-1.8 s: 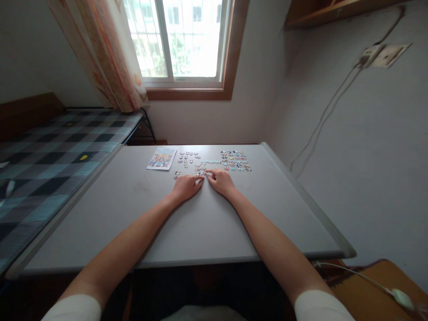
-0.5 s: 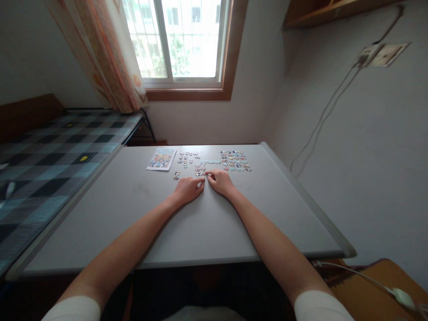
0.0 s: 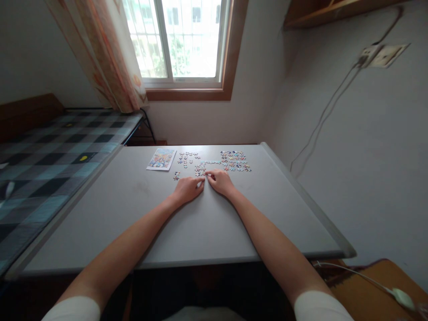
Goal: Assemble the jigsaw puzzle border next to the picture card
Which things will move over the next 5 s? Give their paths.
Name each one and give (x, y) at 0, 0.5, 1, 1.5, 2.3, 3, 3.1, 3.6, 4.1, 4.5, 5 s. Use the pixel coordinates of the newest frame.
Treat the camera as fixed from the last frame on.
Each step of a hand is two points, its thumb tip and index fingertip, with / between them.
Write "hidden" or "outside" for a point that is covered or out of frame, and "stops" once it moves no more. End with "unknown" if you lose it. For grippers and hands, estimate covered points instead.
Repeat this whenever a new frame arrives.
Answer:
left hand: (202, 184)/(205, 181) (198, 177)/(197, 169) (198, 178)/(196, 172) (196, 177)/(195, 171) (193, 175)/(193, 175) (191, 174)/(189, 175) (191, 174)/(189, 174) (191, 175)/(190, 175) (192, 175)/(191, 175) (192, 172)/(191, 173) (200, 175)/(198, 176)
right hand: (209, 177)/(205, 174) (208, 177)/(205, 175) (209, 177)/(205, 175) (208, 176)/(205, 175) (209, 177)/(204, 175) (196, 183)/(196, 175) (195, 183)/(196, 173) (198, 181)/(198, 170) (196, 183)/(194, 175) (197, 182)/(195, 171) (202, 176)/(200, 177)

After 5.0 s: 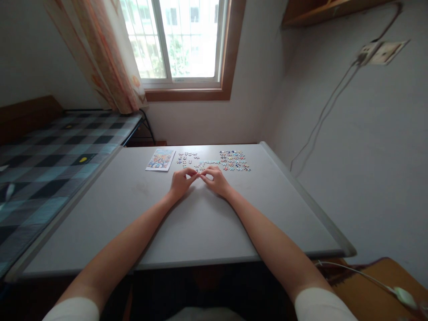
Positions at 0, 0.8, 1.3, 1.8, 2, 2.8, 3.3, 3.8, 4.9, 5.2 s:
right hand: (201, 176)/(200, 177) (205, 173)/(203, 175) (211, 169)/(207, 168) (205, 175)/(202, 171) (204, 175)/(201, 172) (207, 174)/(206, 172) (206, 177)/(203, 175) stops

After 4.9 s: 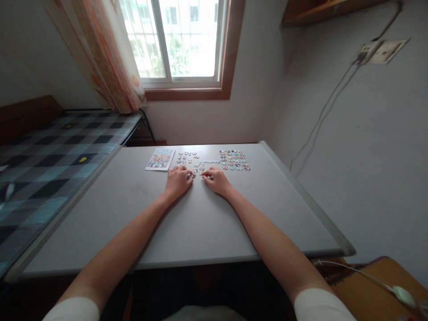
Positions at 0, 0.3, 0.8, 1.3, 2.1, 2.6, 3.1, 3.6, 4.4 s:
small colorful jigsaw piece: (181, 154) (181, 154) (181, 154) (181, 154) (181, 154) (181, 154) (180, 153) (189, 143) (202, 169)
left hand: (191, 177)/(193, 175) (192, 176)/(193, 173) (194, 177)/(193, 177) (194, 176)/(193, 177) (178, 156)/(180, 154) (181, 153)/(182, 153) (181, 155)/(180, 154) (191, 145)/(188, 145) (201, 171)/(199, 171)

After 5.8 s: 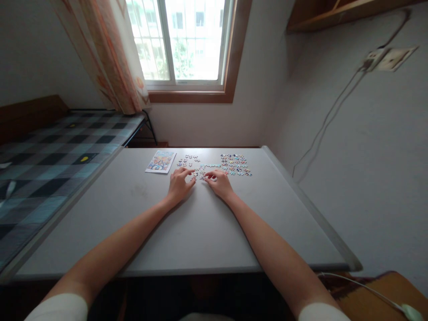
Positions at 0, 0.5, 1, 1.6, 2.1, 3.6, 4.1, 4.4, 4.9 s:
left hand: (194, 178)/(195, 172) (198, 183)/(199, 176) (198, 183)/(199, 178) (198, 184)/(201, 183) stops

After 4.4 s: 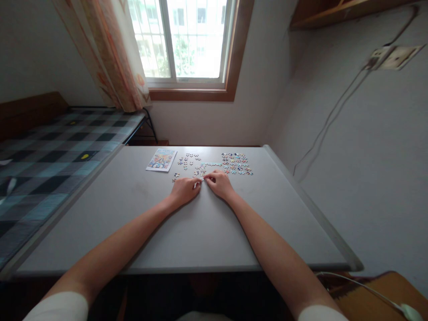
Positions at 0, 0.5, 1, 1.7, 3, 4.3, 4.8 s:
left hand: (198, 185)/(201, 182) (198, 185)/(201, 182) (198, 185)/(201, 182) (198, 185)/(201, 183) (198, 184)/(201, 180) (201, 187)/(197, 192) (201, 187)/(196, 192)

